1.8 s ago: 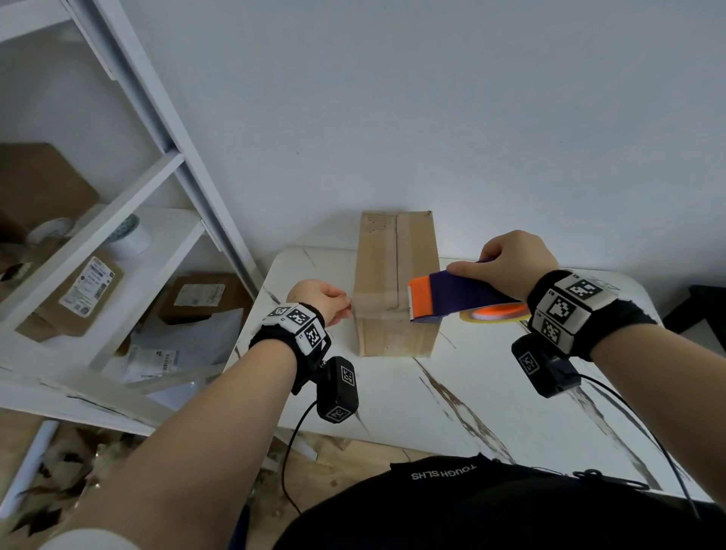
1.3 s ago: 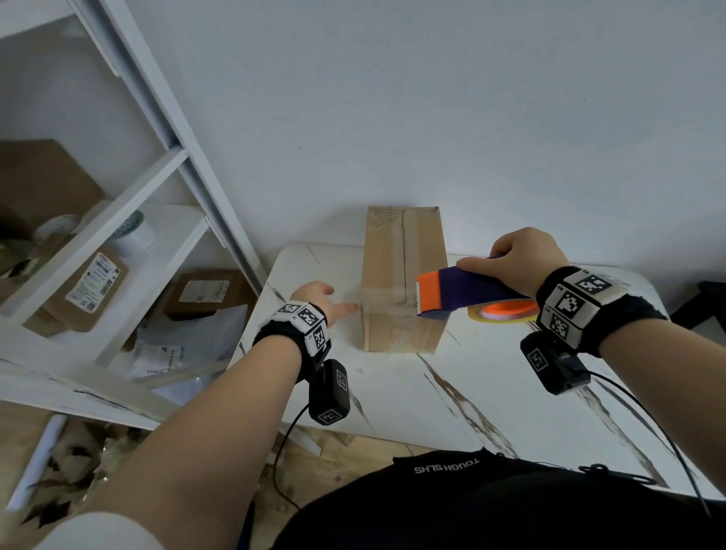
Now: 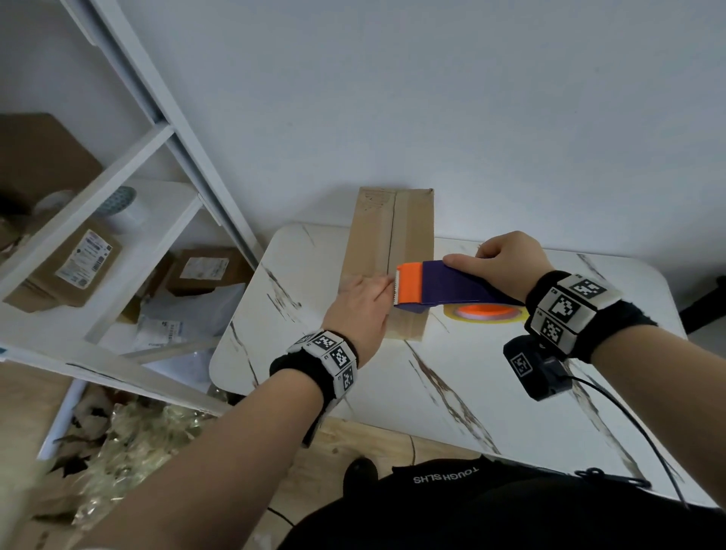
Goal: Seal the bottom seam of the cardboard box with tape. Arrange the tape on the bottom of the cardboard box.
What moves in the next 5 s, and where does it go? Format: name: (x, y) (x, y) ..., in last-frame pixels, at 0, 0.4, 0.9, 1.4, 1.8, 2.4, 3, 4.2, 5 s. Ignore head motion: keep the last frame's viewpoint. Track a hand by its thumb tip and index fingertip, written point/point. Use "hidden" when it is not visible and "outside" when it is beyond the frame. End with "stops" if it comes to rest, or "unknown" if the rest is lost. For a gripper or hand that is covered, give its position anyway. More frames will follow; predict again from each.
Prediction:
brown cardboard box: (388, 261) (394, 259) (404, 261) (412, 260) (409, 261) (409, 258) (405, 253) (391, 260) (389, 256)
orange and purple tape dispenser: (457, 287) (502, 292) (575, 316) (585, 325) (587, 325) (554, 325) (514, 313) (406, 309) (406, 309)
left hand: (383, 310)/(400, 275) (372, 312)/(392, 272) (423, 326)/(407, 279) (448, 318)/(435, 268) (444, 285)/(422, 283) (434, 285)/(424, 283) (440, 291)/(424, 281) (350, 292)/(358, 284) (352, 280)/(359, 261)
right hand: (445, 256)/(488, 277) (465, 256)/(507, 279) (500, 276)/(545, 293) (499, 282)/(546, 304) (493, 279)/(541, 302) (504, 290)/(534, 312) (480, 318)/(501, 334) (425, 300)/(419, 296) (415, 295)/(421, 271)

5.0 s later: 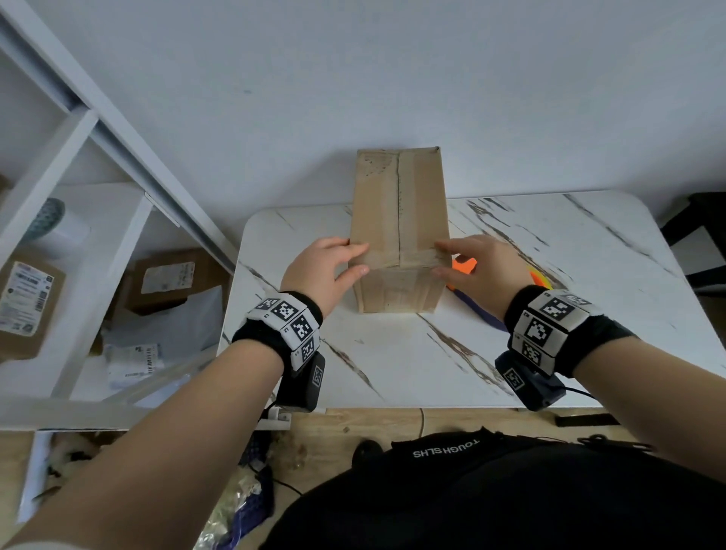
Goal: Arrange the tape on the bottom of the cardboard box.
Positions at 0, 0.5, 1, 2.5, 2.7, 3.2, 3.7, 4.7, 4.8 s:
brown cardboard box: (399, 230) (398, 229) (397, 228) (398, 234) (392, 238) (388, 236) (383, 246) stops
left hand: (363, 264)/(365, 240) (363, 276)/(362, 250) (364, 273)/(364, 247) (387, 284)/(380, 252) (370, 297)/(389, 273) (370, 274)/(375, 246) (352, 285)/(335, 226) (347, 291)/(343, 268) (344, 287)/(348, 262)
right hand: (436, 267)/(435, 240) (425, 285)/(430, 264) (430, 274)/(426, 262) (447, 265)/(431, 251) (452, 259)/(435, 243) (394, 309)/(414, 302) (466, 265)/(431, 247) (379, 294)/(370, 234) (381, 300)/(374, 234)

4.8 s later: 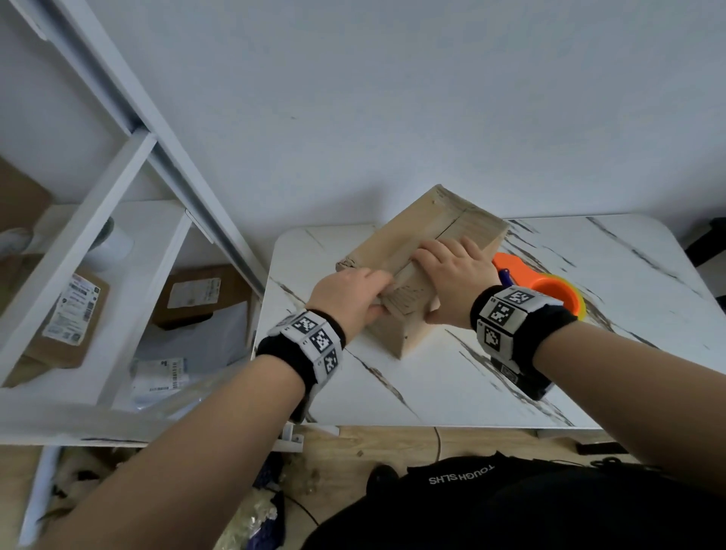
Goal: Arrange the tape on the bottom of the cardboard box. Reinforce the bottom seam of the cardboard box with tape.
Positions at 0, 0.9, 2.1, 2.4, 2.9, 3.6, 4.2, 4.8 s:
brown cardboard box: (420, 263) (403, 265) (420, 238) (422, 236) (421, 249) stops
orange and purple tape dispenser: (538, 286) (538, 286) (554, 277) (563, 266) (600, 209) (591, 244) (577, 278) (558, 270)
left hand: (386, 302)/(388, 278) (396, 313)/(390, 315) (433, 280)/(440, 253) (437, 272)/(445, 243) (444, 191)/(438, 190) (394, 201)/(399, 199) (363, 265)/(362, 270) (373, 266)/(370, 282)
right hand: (421, 316)/(414, 252) (409, 311)/(420, 327) (504, 318)/(503, 306) (540, 298)/(518, 290) (548, 177)/(553, 177) (480, 196)/(492, 195) (511, 240)/(522, 245) (508, 238)/(519, 243)

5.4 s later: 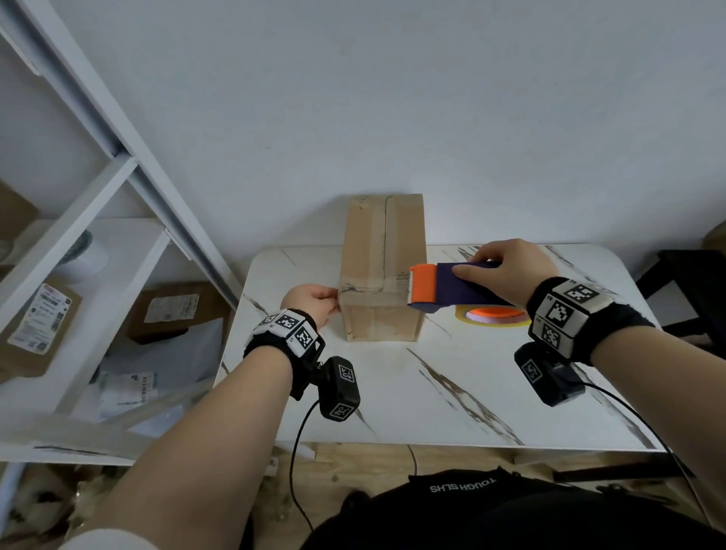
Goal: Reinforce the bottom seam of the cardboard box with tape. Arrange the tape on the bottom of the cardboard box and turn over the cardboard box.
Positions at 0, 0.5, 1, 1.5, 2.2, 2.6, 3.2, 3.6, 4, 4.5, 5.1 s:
orange and purple tape dispenser: (467, 291) (480, 300) (494, 293) (506, 280) (614, 295) (621, 301) (626, 294) (595, 286) (577, 303) (531, 297) (486, 322)
left hand: (335, 300)/(341, 296) (357, 298)/(360, 293) (386, 307)/(389, 284) (399, 309)/(407, 283) (398, 320)/(403, 275) (436, 287)/(408, 288) (430, 285)/(404, 276) (427, 285)/(407, 281) (424, 288)/(409, 286) (427, 294)/(408, 276) (327, 294)/(329, 287)
right hand: (457, 266)/(468, 274) (455, 270)/(466, 277) (459, 269)/(464, 275) (458, 269)/(464, 273) (500, 277)/(511, 288) (484, 283)/(496, 293) (478, 278)/(493, 289) (465, 276)/(488, 289) (488, 286)/(504, 288) (471, 314)/(481, 310) (435, 291)/(428, 282)

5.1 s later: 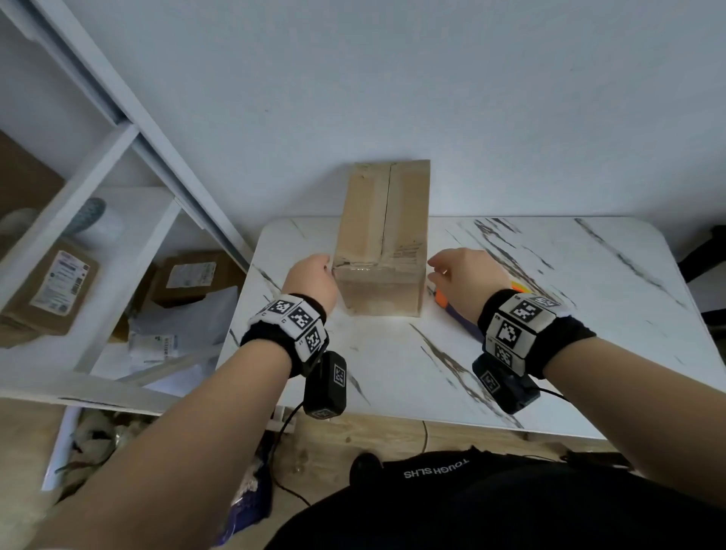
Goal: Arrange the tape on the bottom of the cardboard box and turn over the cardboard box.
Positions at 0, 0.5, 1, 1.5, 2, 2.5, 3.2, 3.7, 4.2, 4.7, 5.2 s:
brown cardboard box: (383, 238) (379, 250) (380, 250) (381, 248) (379, 247) (380, 247) (379, 243) (380, 245) (379, 246) (374, 247) (358, 248)
left hand: (323, 267)/(328, 260) (339, 294)/(343, 287) (335, 298)/(339, 295) (344, 290)/(338, 287) (355, 302)/(335, 261) (346, 283)/(351, 264) (363, 276)/(364, 272) (353, 291)/(352, 286) (349, 293)/(352, 283) (340, 297)/(351, 282) (344, 292)/(352, 269)
right hand: (434, 268)/(430, 258) (418, 280)/(426, 281) (437, 286)/(421, 281) (426, 284)/(430, 285) (422, 285)/(428, 268) (422, 281)/(425, 282) (399, 308)/(398, 304) (409, 280)/(408, 274) (415, 276)/(410, 274) (410, 299)/(401, 297) (364, 299)/(390, 280)

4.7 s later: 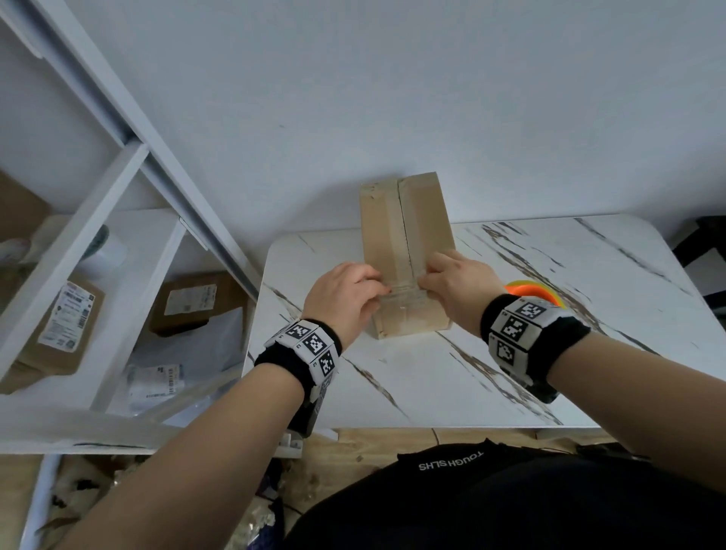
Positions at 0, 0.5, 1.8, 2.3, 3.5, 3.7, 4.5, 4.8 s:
brown cardboard box: (406, 255) (392, 257) (373, 279) (370, 276) (369, 252) (370, 236) (370, 213) (367, 212)
left hand: (374, 307)/(385, 292) (377, 302)/(384, 279) (370, 303)/(350, 247) (340, 300)/(330, 252) (341, 273)/(331, 226) (339, 259)/(331, 214) (359, 242)/(344, 191) (420, 245)/(415, 193)
right hand: (443, 304)/(437, 303) (406, 307)/(424, 287) (412, 327)/(435, 288) (402, 300)/(408, 240) (399, 268)/(412, 226) (396, 250)/(408, 211) (394, 235)/(404, 189) (448, 266)/(472, 244)

